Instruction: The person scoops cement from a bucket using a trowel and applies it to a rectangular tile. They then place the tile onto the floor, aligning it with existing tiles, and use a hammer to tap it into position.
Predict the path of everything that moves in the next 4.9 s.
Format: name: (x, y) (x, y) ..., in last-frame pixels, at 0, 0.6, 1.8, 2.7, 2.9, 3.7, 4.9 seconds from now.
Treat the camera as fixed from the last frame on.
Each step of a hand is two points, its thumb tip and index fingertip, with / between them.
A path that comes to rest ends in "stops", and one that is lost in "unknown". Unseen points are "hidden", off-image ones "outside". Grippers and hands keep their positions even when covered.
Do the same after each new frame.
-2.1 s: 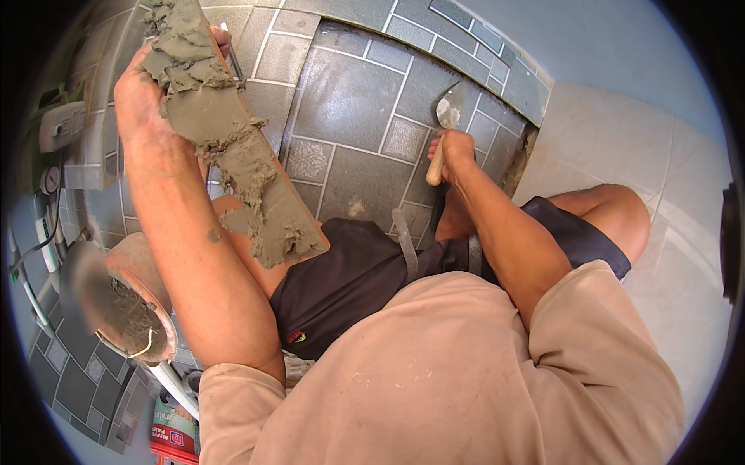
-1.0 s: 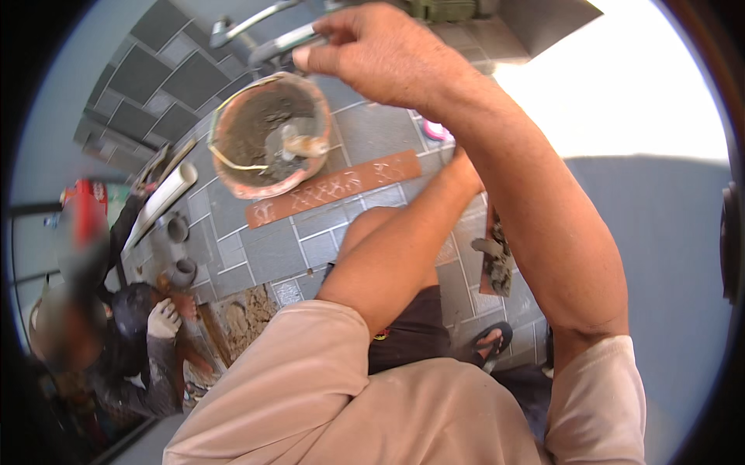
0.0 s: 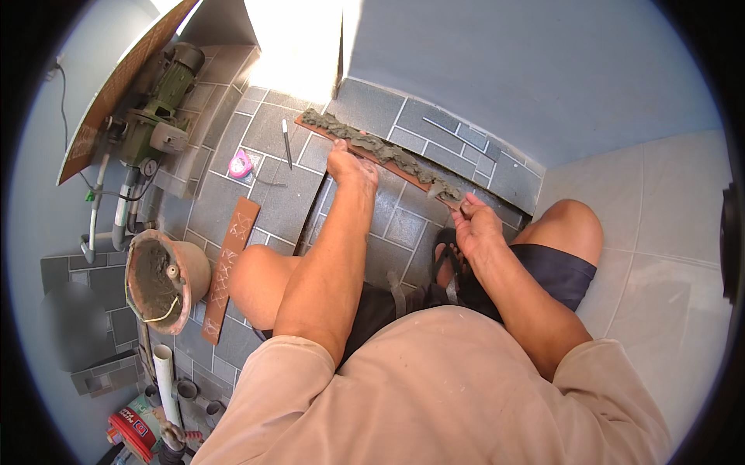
long tile strip coated with cement: (382, 157) (421, 188) (417, 168) (417, 167) (411, 164) stops
left hand: (340, 140)/(347, 132) (397, 174)/(391, 173) (390, 149)/(376, 156) (388, 148)/(379, 155) (387, 148)/(377, 154) (390, 150)/(374, 151) (393, 154)/(370, 149)
right hand: (466, 203)/(468, 194) (493, 215)/(492, 214) (469, 193)/(470, 195) (469, 191)/(470, 193) (464, 185)/(470, 190) (466, 193)/(469, 193) (463, 196)/(464, 193)

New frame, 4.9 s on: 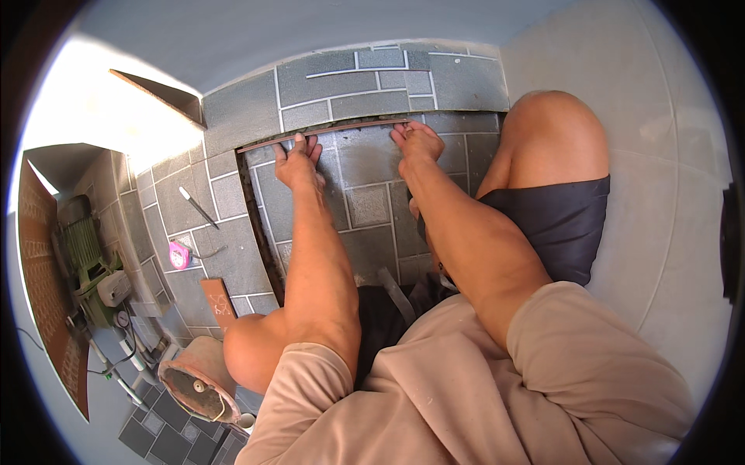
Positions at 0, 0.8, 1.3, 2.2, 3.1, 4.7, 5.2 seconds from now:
long tile strip coated with cement: (329, 128) (325, 126) (312, 138) hidden hidden hidden hidden
wooden-handled hammer: hidden hidden (237, 426) (237, 426) (240, 428) outside (121, 336)
left hand: (301, 137)/(278, 145) (302, 134)/(281, 143) (185, 223)/(208, 219) (288, 401)/(288, 404) (280, 396)/(282, 404) (285, 401)/(285, 407) (290, 395)/(289, 399)
right hand: (408, 129)/(407, 124) (414, 121)/(409, 117) (270, 178)/(271, 175) (234, 238)/(235, 227) (222, 405)/(214, 413) (193, 463)/(185, 454) (147, 377)/(118, 357)

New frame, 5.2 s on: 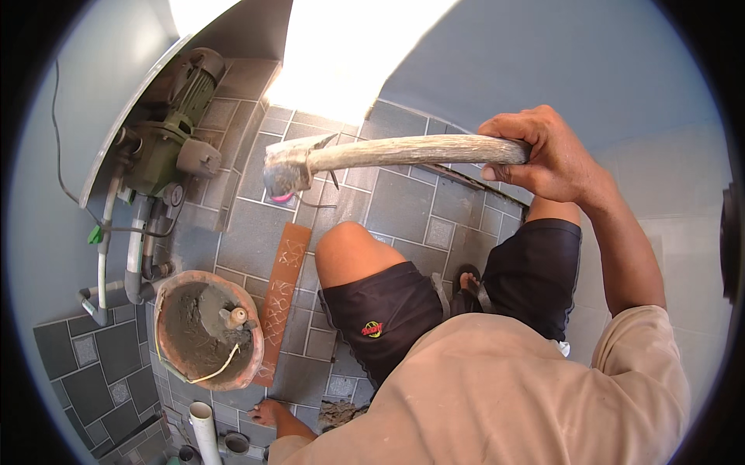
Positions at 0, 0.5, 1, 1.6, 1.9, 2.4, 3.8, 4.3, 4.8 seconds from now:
wooden-handled hammer: (390, 152) (419, 188) (425, 168) (459, 127) (467, 146) (490, 180) (487, 240) (461, 244) (465, 234)
left hand: (254, 400)/(248, 405) (299, 355)/(301, 361) (438, 172)/(420, 165) (457, 123)/(439, 138) (310, 260)/(313, 232) (270, 228)/(255, 209) (269, 226)/(261, 218) (260, 219)/(253, 211) (256, 208)/(249, 203)
right hand: (489, 174)/(483, 151) (470, 222)/(465, 210) (470, 201)/(463, 185) (496, 123)/(482, 113) (520, 141)/(514, 138) (535, 175)/(532, 171) (514, 251)/(517, 252) (475, 266)/(473, 268) (475, 253)/(483, 255)

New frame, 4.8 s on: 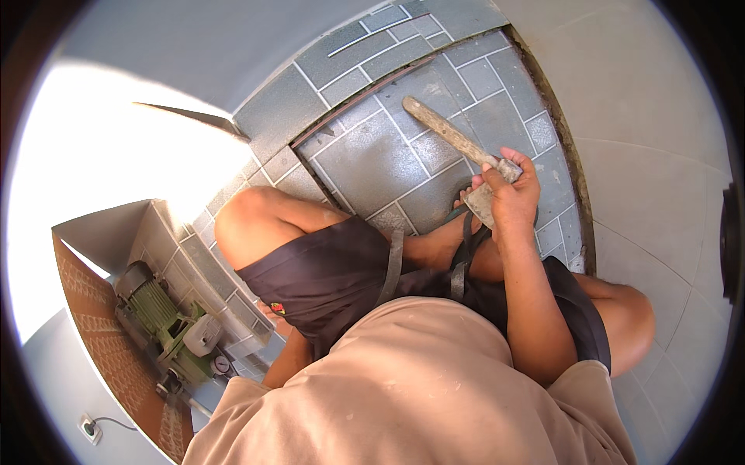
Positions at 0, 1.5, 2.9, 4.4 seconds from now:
long tile strip coated with cement: (349, 102) (352, 107) (365, 94) (350, 104)
wooden-handled hammer: (460, 141) (424, 149) (425, 140) (423, 149)
left hand: (273, 296)/(266, 294) (340, 117)/(346, 119) (323, 119)/(333, 118) (318, 127)/(324, 124)
right hand: (487, 166)/(500, 154) (460, 177)/(459, 179) stops

